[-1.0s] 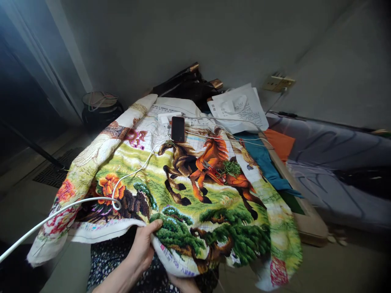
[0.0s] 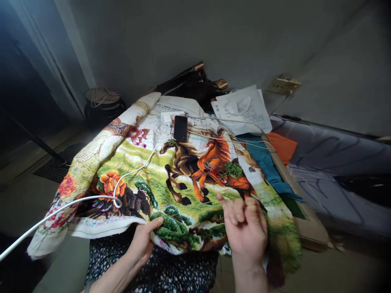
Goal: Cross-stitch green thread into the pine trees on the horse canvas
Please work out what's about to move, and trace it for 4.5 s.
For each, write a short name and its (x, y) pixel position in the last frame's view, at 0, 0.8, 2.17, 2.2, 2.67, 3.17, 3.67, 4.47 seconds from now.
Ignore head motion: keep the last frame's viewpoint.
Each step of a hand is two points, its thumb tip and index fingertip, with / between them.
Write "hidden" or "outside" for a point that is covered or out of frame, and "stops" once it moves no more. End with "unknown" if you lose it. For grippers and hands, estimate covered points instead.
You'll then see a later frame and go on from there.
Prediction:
left hand: (164, 217)/(163, 210) (164, 217)/(164, 216) (164, 216)/(162, 204) (164, 216)/(162, 205) (162, 219)/(161, 220) (163, 216)/(163, 215) (163, 217)/(164, 214) (165, 219)/(159, 206)
right hand: (240, 204)/(238, 212) (173, 219)/(165, 220) (168, 207)/(167, 214) (169, 207)/(167, 215) (165, 227)/(163, 231) unknown

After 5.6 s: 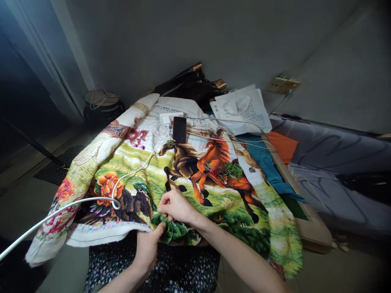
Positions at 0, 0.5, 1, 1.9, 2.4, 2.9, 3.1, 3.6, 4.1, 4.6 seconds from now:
needle with green thread: (166, 219) (164, 215) (164, 216) (164, 217) (162, 219) (213, 215) (210, 192) (167, 218) (166, 218) (164, 214)
right hand: (161, 210)/(161, 212) (165, 209)/(158, 214) (159, 240)/(140, 227) (175, 218)/(162, 214) (167, 228)/(164, 228) (222, 215)/(219, 223) (222, 199)/(220, 203) (174, 221)/(168, 224) (176, 222)/(172, 225) (169, 210)/(171, 216)

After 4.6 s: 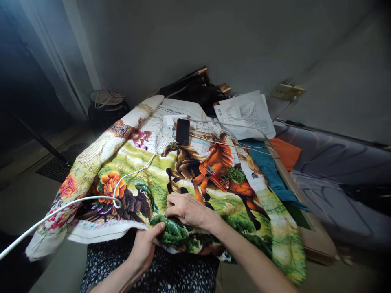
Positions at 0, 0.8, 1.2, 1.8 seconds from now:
needle with green thread: (165, 216) (182, 272) (163, 275) (168, 222)
left hand: (163, 222)/(158, 204) (163, 223)/(162, 215) (163, 222)/(162, 213) (162, 222)/(162, 218)
right hand: (170, 211)/(172, 218) outside (164, 284)/(163, 283) (174, 225)/(169, 230)

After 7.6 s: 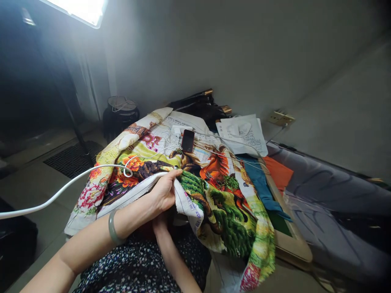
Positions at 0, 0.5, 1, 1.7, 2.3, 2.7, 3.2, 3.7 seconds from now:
horse-pattern cross-stitch canvas: (186, 173) (186, 172) (186, 173) (187, 180) (188, 185) stops
needle with green thread: hidden hidden hidden (172, 229) (180, 235) (176, 233) (163, 233) (176, 240)

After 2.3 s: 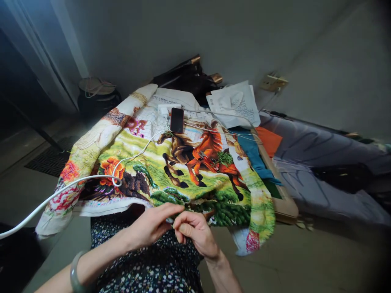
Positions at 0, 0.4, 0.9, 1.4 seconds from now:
needle with green thread: (173, 225) (170, 223) (155, 227) (171, 229)
left hand: (170, 223)/(180, 211) (158, 219)/(162, 217) (155, 235)/(152, 244) (155, 209)/(166, 205)
right hand: (178, 224)/(174, 228) (177, 223)/(176, 228) (157, 223)/(154, 234) (174, 233)/(171, 238)

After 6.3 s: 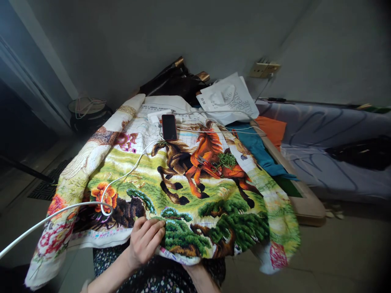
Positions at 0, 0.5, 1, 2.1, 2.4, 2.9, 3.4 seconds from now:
needle with green thread: hidden hidden hidden (184, 210) (195, 211) (168, 222) (167, 221)
left hand: (161, 234)/(166, 232) (161, 234)/(166, 232) (149, 243)/(160, 236) (162, 218)/(163, 218) stops

